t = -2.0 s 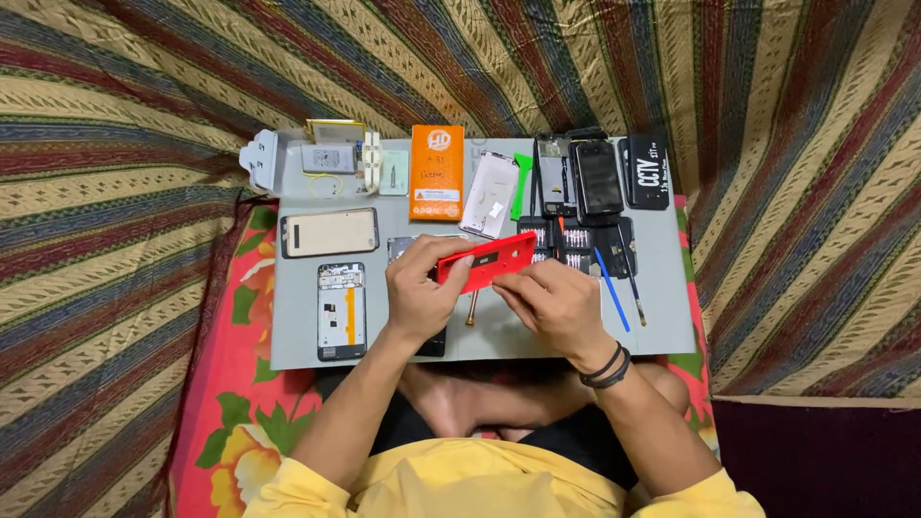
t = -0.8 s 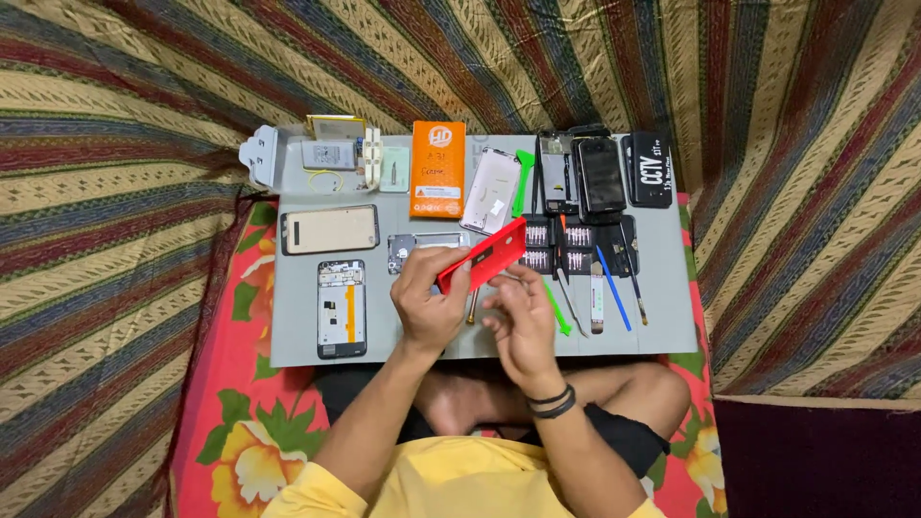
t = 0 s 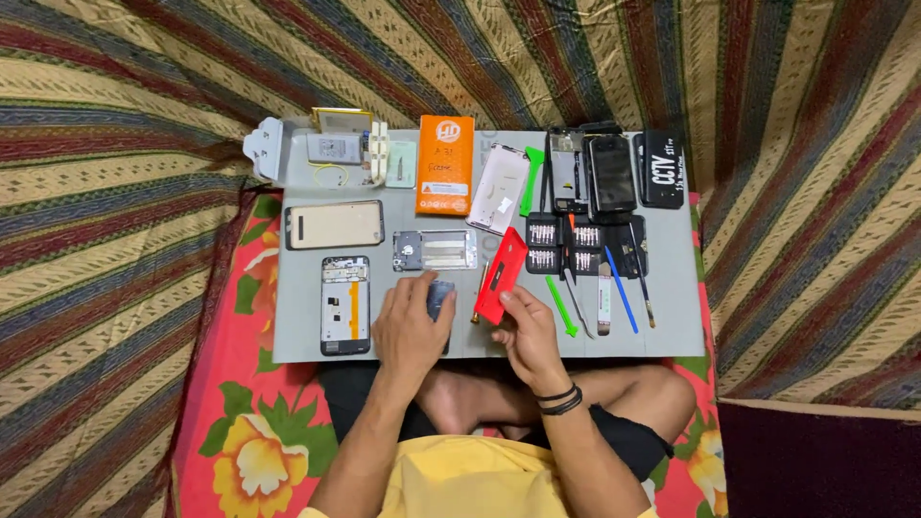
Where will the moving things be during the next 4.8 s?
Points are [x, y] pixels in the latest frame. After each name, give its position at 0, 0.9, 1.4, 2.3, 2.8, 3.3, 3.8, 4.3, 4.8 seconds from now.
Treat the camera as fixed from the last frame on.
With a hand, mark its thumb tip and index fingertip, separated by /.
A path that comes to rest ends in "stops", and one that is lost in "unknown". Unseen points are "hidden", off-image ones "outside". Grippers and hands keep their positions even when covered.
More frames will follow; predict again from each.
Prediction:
red phone back cover: [501, 275] [519, 295] [523, 294] [522, 298] [523, 298] [524, 298] [528, 296] [526, 292] [515, 287]
black smartphone body: [436, 308] [445, 309] [491, 299] [522, 284] stops
left hand: [450, 291]/[434, 275] [459, 318]/[439, 272] [479, 296]/[472, 270] [513, 276]/[508, 267] [519, 275]/[512, 263] stops
right hand: [506, 293]/[495, 287] [526, 313]/[514, 305] stops

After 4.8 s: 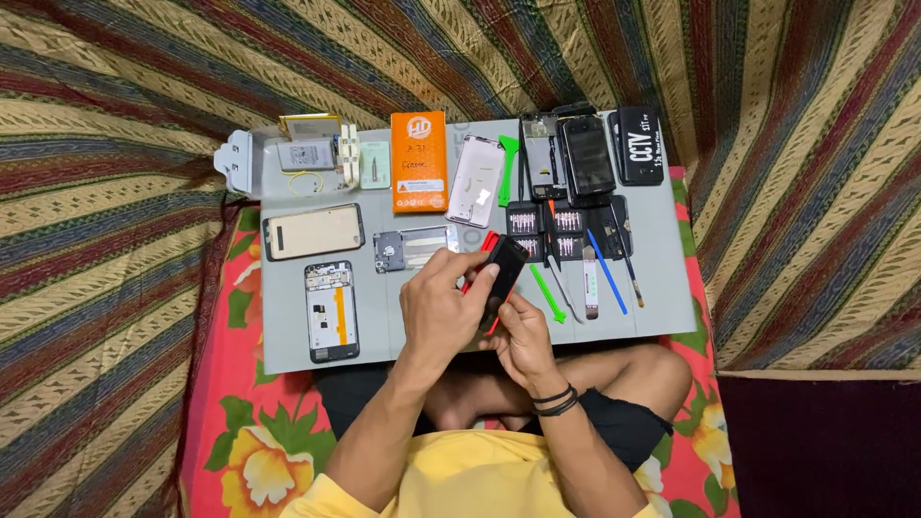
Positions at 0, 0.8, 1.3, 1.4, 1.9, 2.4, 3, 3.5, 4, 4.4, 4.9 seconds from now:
red phone back cover: [492, 281] [492, 276] [492, 278] [492, 280] [491, 281] [482, 299] [500, 263] [495, 255] [483, 269] [470, 273] [488, 295]
black smartphone body: [498, 281] [501, 277] [500, 281] [500, 283] [500, 282] [482, 299] [500, 261] [495, 255] hidden hidden hidden
left hand: [493, 271]/[488, 257] [496, 269]/[487, 264] [493, 267]/[489, 256] [493, 267]/[492, 257] [491, 264]/[492, 256] [475, 263]/[476, 265] [485, 296]/[478, 278] [481, 292]/[473, 270] [494, 282]/[463, 237] [467, 270]/[473, 274] [482, 294]/[486, 300]
right hand: [506, 304]/[493, 296] [503, 305]/[490, 294] [498, 308]/[487, 297] [498, 308]/[487, 298] [495, 308]/[485, 303] [498, 314]/[490, 307] [515, 289]/[506, 285] [508, 285]/[502, 276] [491, 296]/[491, 271] [461, 326]/[477, 274] [481, 325]/[478, 276]

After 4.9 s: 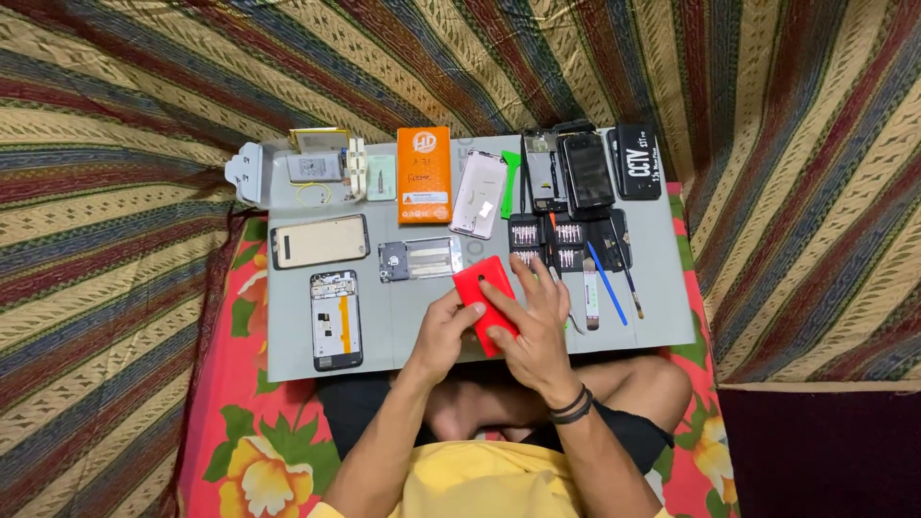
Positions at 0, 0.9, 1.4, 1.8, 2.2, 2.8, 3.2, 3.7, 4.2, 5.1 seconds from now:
red phone back cover: [489, 304] [482, 287] [486, 285] [478, 295] [485, 337] [501, 302] [502, 307] [478, 286] [507, 301] [503, 320]
curved metal tweezers: [568, 308] [568, 308] [568, 308] [568, 308] [568, 308] [568, 308] [568, 308] [568, 308] [605, 324] [682, 357]
left hand: [483, 303]/[487, 309] [469, 295]/[478, 288] [474, 296]/[482, 288] [483, 300]/[479, 287] [493, 351]/[482, 292] [503, 353]/[471, 269] [501, 362]/[472, 276] [481, 324]/[449, 260] [506, 353]/[476, 273] [510, 387]/[470, 294]
right hand: [483, 333]/[480, 285] [523, 293]/[510, 291] [488, 313]/[511, 282] [502, 310]/[504, 303] [516, 336]/[517, 310] [543, 300]/[550, 263] [542, 319]/[566, 268] [591, 273]/[593, 267] [572, 315]/[581, 314] [607, 349]/[641, 334]

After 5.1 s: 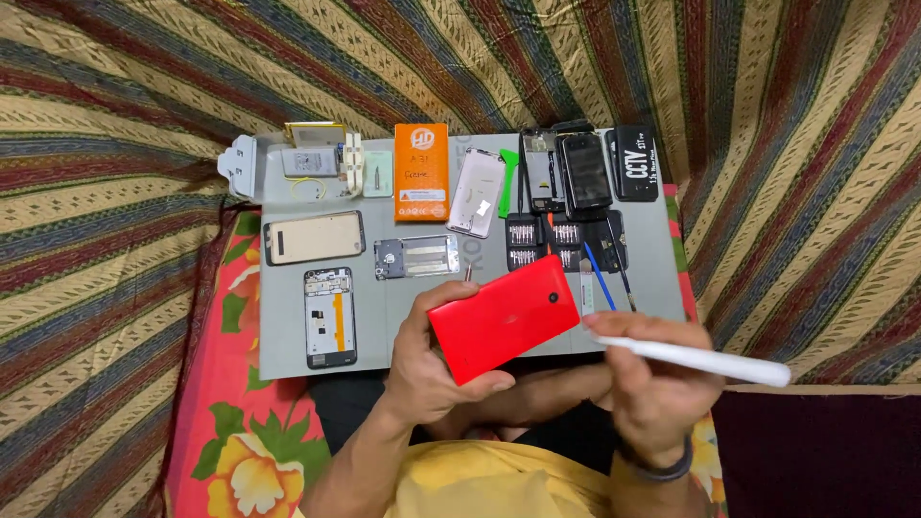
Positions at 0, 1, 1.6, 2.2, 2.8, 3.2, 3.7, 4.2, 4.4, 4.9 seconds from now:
red phone back cover: [504, 318] [508, 309] [489, 308] [478, 320] [478, 322] [480, 321] [477, 322] [475, 319] [474, 311] [472, 305]
curved metal tweezers: [688, 358] [609, 236] [598, 272] [555, 389] [546, 393] [542, 392] [534, 397] [625, 372] [607, 363] [585, 390]
left hand: [509, 385]/[471, 292] [507, 357]/[483, 286] [455, 299]/[503, 276] [455, 333]/[484, 278] [455, 335]/[482, 279] [461, 336]/[482, 280] [457, 334]/[481, 279] [431, 316]/[487, 277] [439, 308]/[493, 295] [444, 311]/[473, 293]
right hand: [608, 348]/[642, 334] [562, 236]/[567, 226] [533, 259]/[545, 249] [501, 353]/[510, 342] [499, 357]/[503, 343] [499, 357]/[502, 343] [496, 359]/[499, 345] [557, 346]/[574, 330] [560, 344]/[564, 324] [539, 354]/[540, 340]

